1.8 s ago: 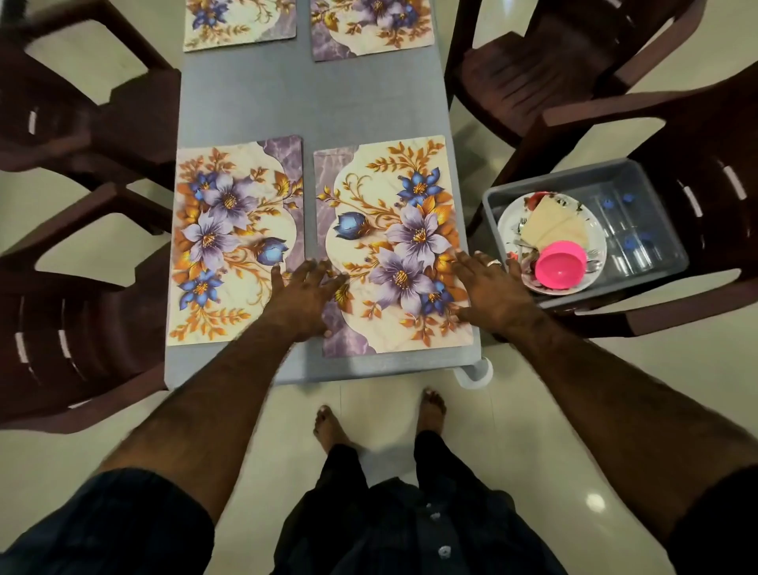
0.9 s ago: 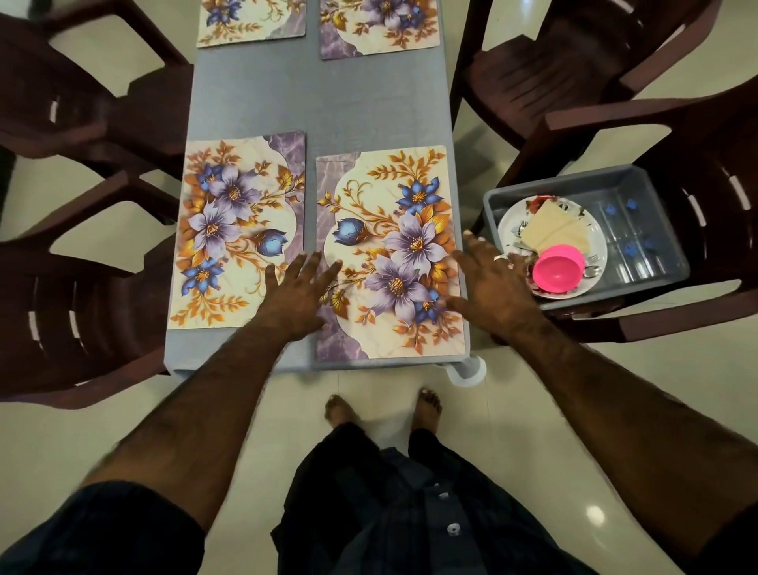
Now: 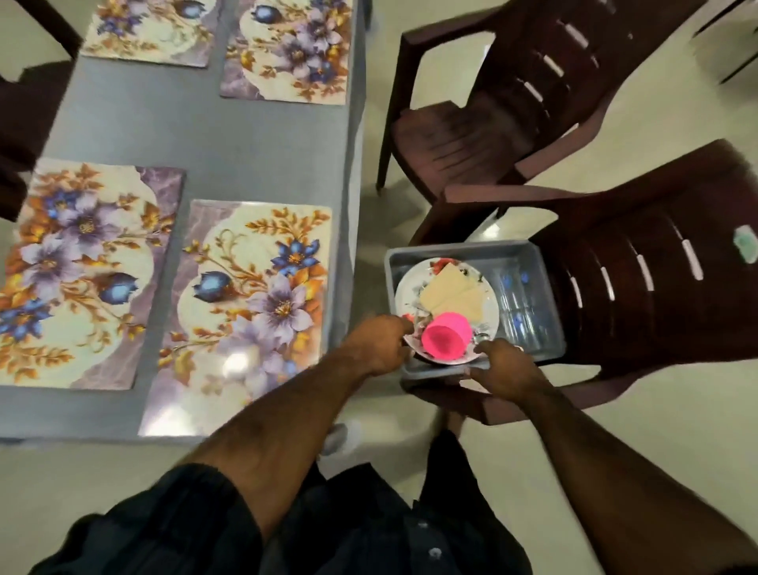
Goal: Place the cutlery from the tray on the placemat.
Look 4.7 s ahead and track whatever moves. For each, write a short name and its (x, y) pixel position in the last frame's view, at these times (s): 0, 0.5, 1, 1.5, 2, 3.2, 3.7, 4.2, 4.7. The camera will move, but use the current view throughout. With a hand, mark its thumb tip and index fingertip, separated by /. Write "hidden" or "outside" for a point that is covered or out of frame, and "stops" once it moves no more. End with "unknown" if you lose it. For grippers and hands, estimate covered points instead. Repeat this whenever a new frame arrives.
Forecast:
stack of pink bowls: (447, 337) (447, 337) (478, 326) (542, 314) hidden (544, 320) stops
beige paper napkins: (452, 294) (452, 294) (452, 294) (452, 294) (459, 298) (529, 261) (518, 265) stops
left hand: (412, 348)/(414, 328) (442, 340)/(437, 322) (474, 325)/(465, 315) (514, 327)/(523, 304) (459, 303)/(433, 273) (526, 262)/(522, 242) (460, 273)/(461, 266) (428, 301)/(429, 296) (449, 298)/(436, 292)
right hand: (465, 376)/(474, 354) (490, 359)/(493, 337) (495, 327)/(502, 307) (547, 330)/(568, 300) (520, 305)/(528, 276) (488, 341)/(485, 317) (481, 334)/(480, 314) (469, 329)/(466, 313) (483, 339)/(476, 321)

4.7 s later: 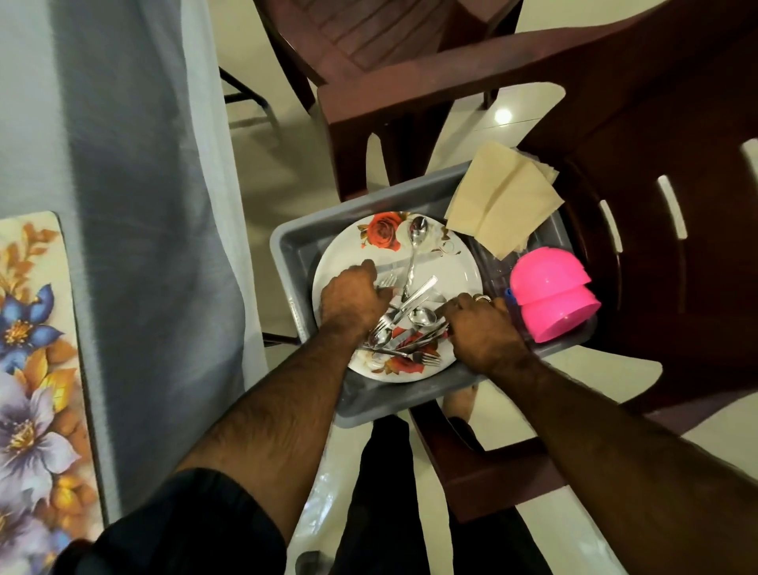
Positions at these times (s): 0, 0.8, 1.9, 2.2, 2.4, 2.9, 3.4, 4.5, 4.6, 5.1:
steel fork: (385, 282) (297, 239) (336, 254) (320, 292) (305, 321) (59, 523) outside hidden hidden outside
steel spoon: (413, 251) (419, 230) (434, 253) (429, 250) (410, 260) (380, 364) hidden hidden hidden outside
steel table knife: hidden (363, 271) (448, 241) (438, 252) (419, 253) (392, 425) outside outside outside outside
left hand: (394, 284)/(373, 276) (306, 222)/(313, 231) (335, 243)/(351, 255) (330, 269)/(339, 278) (333, 295)/(331, 298) (98, 405)/(130, 440) outside outside outside outside
right hand: (456, 341)/(443, 310) (384, 280)/(376, 256) (436, 262)/(449, 258) (436, 269)/(440, 263) (405, 270)/(408, 277) (334, 356)/(305, 405) outside outside outside outside

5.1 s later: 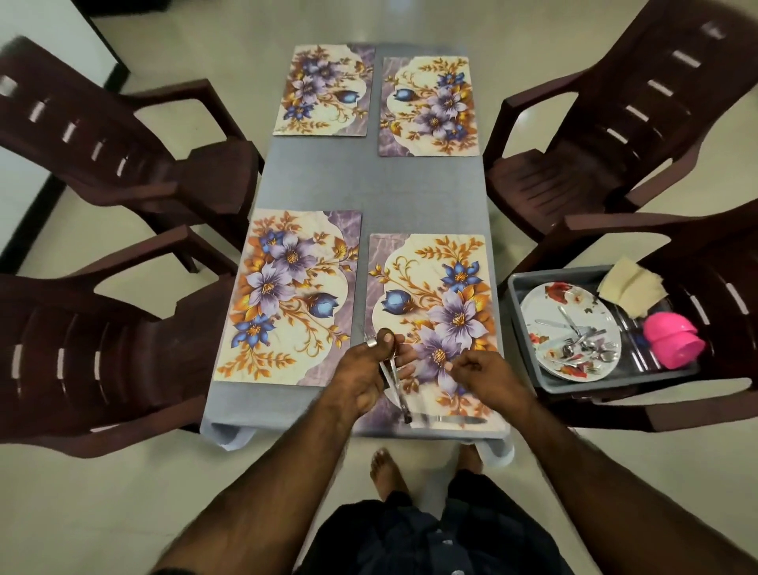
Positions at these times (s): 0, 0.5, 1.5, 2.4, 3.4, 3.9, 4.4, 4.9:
steel fork: (384, 370) (385, 296) (377, 234) (439, 256) (429, 256) stops
steel spoon: (397, 382) (426, 312) (428, 244) stops
left hand: (392, 340)/(405, 344) (419, 302)/(418, 306) (401, 245)/(398, 246) (417, 234)/(422, 237) (400, 255)/(396, 258) (411, 280)/(411, 288) (601, 337)/(597, 342) (576, 349)/(568, 345)
right hand: (450, 371)/(452, 378) (463, 342)/(463, 341) (461, 241)/(461, 239) (461, 267)/(454, 266) (461, 254)/(460, 252) (570, 314)/(575, 312) (677, 386)/(674, 377) (642, 374)/(640, 369)

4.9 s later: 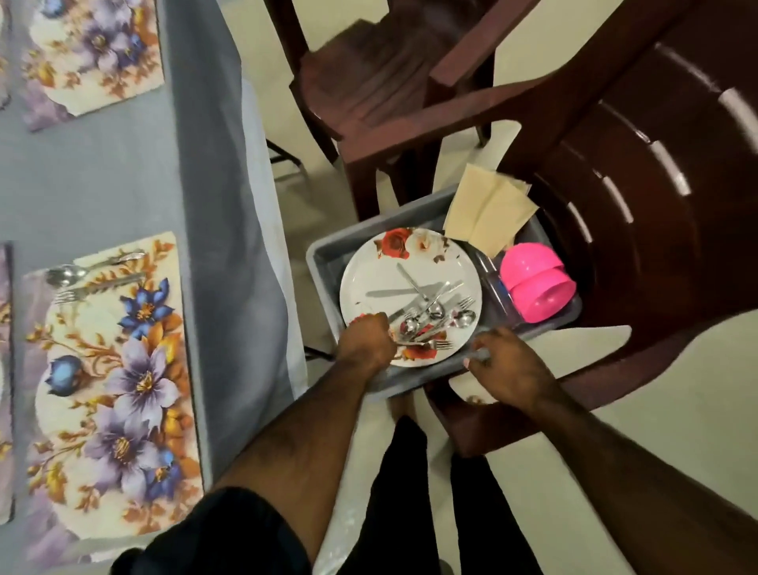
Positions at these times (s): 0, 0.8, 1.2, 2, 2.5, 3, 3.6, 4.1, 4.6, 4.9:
steel table knife: (409, 308) (402, 299) (400, 295) (362, 288) (209, 409) outside outside outside outside outside
steel spoon: hidden hidden (416, 328) (419, 294) (260, 331) outside outside outside outside outside
steel fork: hidden hidden hidden (431, 295) (282, 321) outside outside outside outside outside
left hand: (388, 339)/(386, 332) (393, 314)/(386, 298) (388, 310)/(380, 298) (359, 311)/(360, 305) (208, 459)/(212, 455) outside outside outside outside outside
right hand: (466, 362)/(471, 350) (427, 313)/(415, 299) (433, 308)/(425, 292) (428, 308)/(430, 301) (258, 315)/(280, 359) outside outside outside outside outside

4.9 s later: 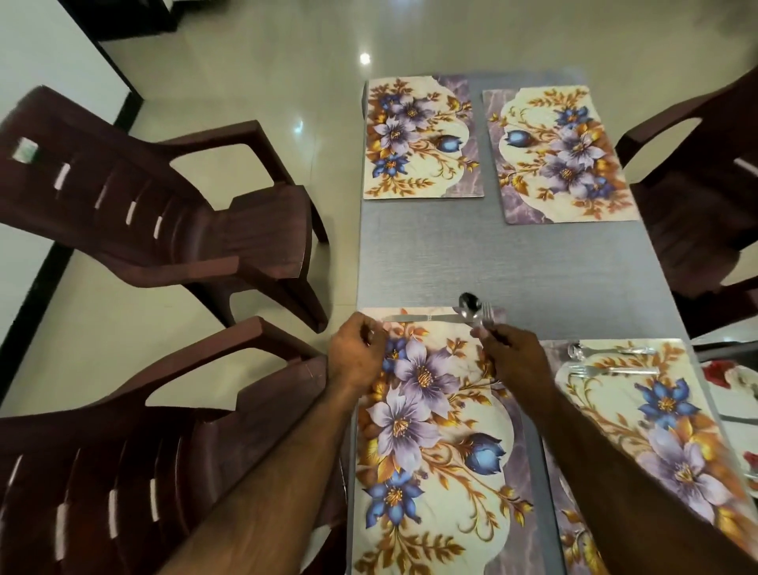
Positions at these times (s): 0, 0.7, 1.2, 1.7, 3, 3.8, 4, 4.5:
steel spoon: (476, 314) (452, 481) (473, 572) outside outside outside outside hidden
steel fork: (490, 322) (489, 508) (531, 564) (512, 571) (453, 536) (447, 556) (444, 556) hidden
left hand: (380, 326)/(376, 333) (433, 481)/(445, 453) (430, 574)/(438, 560) outside/(428, 568) (438, 536)/(432, 521) (421, 551)/(424, 549) (417, 527)/(406, 515) outside/(546, 572)
right hand: (481, 334)/(474, 339) (485, 489)/(486, 500) (515, 563)/outside outside (478, 521)/(484, 504) (485, 542)/(491, 541) (508, 530)/(515, 539) outside

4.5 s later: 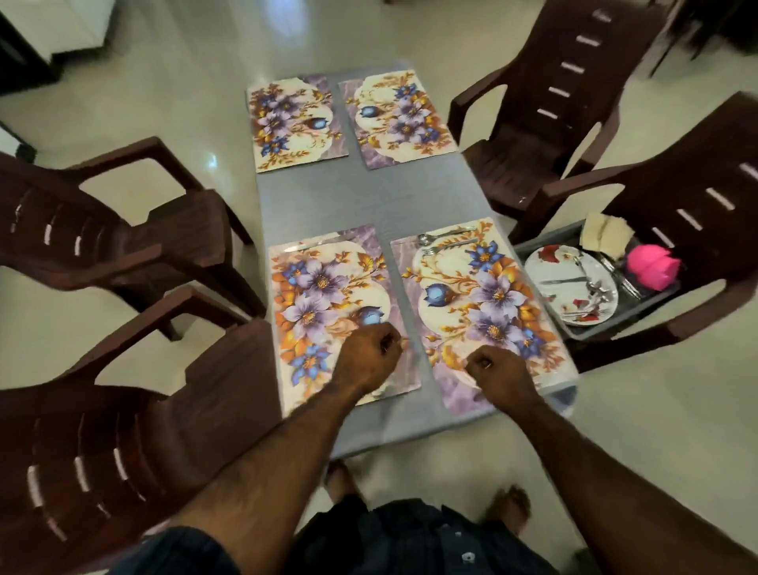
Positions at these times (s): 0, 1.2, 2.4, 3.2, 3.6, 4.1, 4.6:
steel table knife: hidden hidden (581, 292) (576, 289) (565, 276) (562, 278) (556, 281)
steel spoon: hidden (585, 272) (585, 272) (581, 274) (578, 270) (587, 259) (588, 293)
left hand: (399, 343)/(396, 344) (630, 312)/(620, 312) (573, 294)/(559, 289) (571, 300)/(564, 293) (565, 292)/(566, 286) (565, 284)/(566, 280) (561, 285)/(559, 283)
right hand: (469, 371)/(471, 374) (681, 295)/(687, 299) (604, 283)/(606, 287) (597, 278)/(596, 277) (599, 284)/(595, 273) (599, 269)/(592, 270) (608, 294)/(597, 292)

